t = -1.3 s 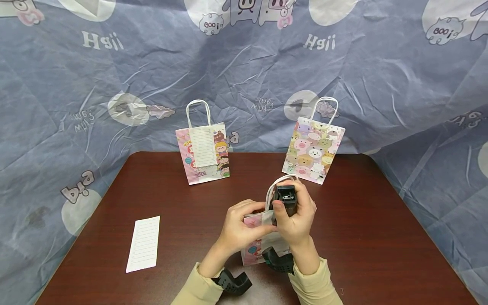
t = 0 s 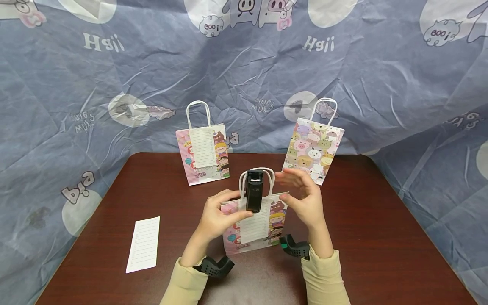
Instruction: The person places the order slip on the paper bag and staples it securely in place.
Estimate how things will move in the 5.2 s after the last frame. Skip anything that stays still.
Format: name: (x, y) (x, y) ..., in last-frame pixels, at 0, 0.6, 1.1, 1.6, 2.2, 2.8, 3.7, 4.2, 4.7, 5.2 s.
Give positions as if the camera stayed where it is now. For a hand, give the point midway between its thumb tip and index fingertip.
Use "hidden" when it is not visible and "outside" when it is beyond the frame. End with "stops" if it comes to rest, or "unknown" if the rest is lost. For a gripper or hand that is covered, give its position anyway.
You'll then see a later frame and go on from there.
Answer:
black stapler: (255, 191) (251, 190) (250, 189) (251, 185) (251, 187) (251, 188) (261, 193) (277, 182) (284, 176) (289, 176)
pink cartoon paper bag: (254, 225) (252, 225) (250, 225) (248, 224) (248, 224) (248, 224) (247, 221) (239, 211) (234, 204) (234, 201)
white lined order slip: (255, 224) (251, 225) (250, 225) (249, 223) (248, 223) (249, 224) (246, 220) (240, 206) (234, 199) (233, 196)
left hand: (254, 205) (252, 205) (252, 204) (251, 201) (250, 202) (249, 202) (243, 200) (233, 193) (224, 192) (223, 196)
right hand: (287, 182) (264, 204) (259, 204) (258, 201) (258, 202) (267, 198) (263, 200) (274, 188) (286, 181) (289, 180)

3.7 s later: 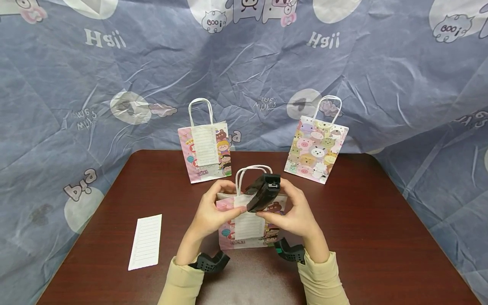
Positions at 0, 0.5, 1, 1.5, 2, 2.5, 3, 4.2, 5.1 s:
black stapler: (264, 192) (280, 182) (288, 176) (292, 175) (287, 177) (287, 180) (285, 189) (284, 203) (291, 205)
pink cartoon paper bag: (250, 221) (241, 210) (236, 203) (236, 200) (222, 195) (207, 191) (195, 191) (179, 181) (164, 177)
white lined order slip: (249, 219) (242, 205) (236, 198) (235, 195) (222, 189) (207, 187) (195, 186) (179, 176) (162, 173)
left hand: (246, 200) (235, 192) (226, 191) (225, 195) (212, 191) (196, 189) (183, 186) (169, 185) (159, 191)
right hand: (266, 199) (278, 188) (289, 181) (293, 180) (297, 176) (296, 179) (293, 186) (293, 197) (303, 196)

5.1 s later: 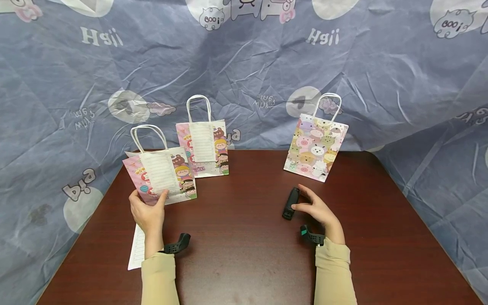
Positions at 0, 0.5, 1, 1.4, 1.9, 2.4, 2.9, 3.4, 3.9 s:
white lined order slip: (137, 246) (137, 246) (137, 246) (137, 246) (137, 246) (137, 246) (159, 232) (164, 229) (164, 229)
left hand: (158, 191) (151, 192) (152, 195) (150, 202) (154, 213) (159, 220) stops
right hand: (302, 195) (303, 195) (311, 189) (313, 188) (319, 185) (328, 181) (333, 175) (332, 173) (329, 177)

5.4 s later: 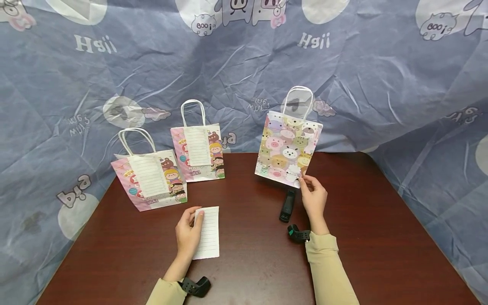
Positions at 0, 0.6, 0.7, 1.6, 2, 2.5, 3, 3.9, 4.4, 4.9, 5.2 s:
animal-face paper bag: (288, 149) (280, 146) (279, 147) (264, 148) (251, 155) (239, 172) (245, 208) (244, 209) (242, 213) stops
white lined order slip: (207, 232) (225, 225) (228, 221) (238, 196) (236, 196) (229, 201) (227, 199) (230, 201) (232, 203) (233, 207) (233, 207)
left hand: (206, 210) (228, 203) (230, 200) (236, 189) (232, 187) (228, 186) (228, 186) (231, 188) (233, 190) (236, 192) (232, 189)
right hand: (307, 178) (301, 176) (300, 176) (289, 177) (284, 181) (277, 190) (274, 187) (273, 186) (267, 190) (261, 192) (261, 192)

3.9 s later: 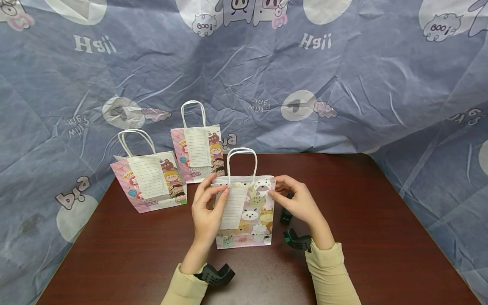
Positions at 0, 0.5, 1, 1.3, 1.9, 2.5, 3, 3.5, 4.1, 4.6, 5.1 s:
animal-face paper bag: (245, 212) (244, 215) (243, 219) (243, 219) (242, 220) stops
white lined order slip: (233, 208) (236, 209) (237, 213) (238, 213) stops
right hand: (275, 188) (268, 192) (262, 195) (263, 195) (263, 195) (263, 195) (261, 195) (262, 195) (286, 183) (292, 182) (293, 187)

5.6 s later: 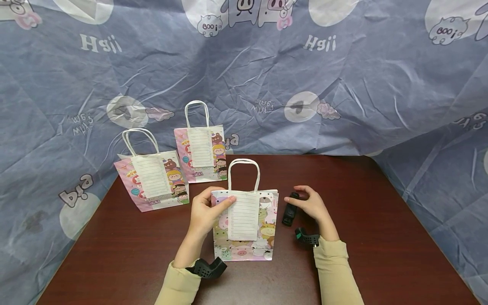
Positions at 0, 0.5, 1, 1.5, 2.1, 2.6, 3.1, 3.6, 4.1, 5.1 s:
black stapler: (291, 209) (291, 209) (292, 207) (296, 198) (299, 195) (300, 193) (300, 187) (303, 182) (304, 182) (304, 186)
right hand: (297, 193) (297, 195) (299, 193) (304, 188) (306, 183) (308, 181) (305, 176) (309, 171) (306, 176) (305, 178)

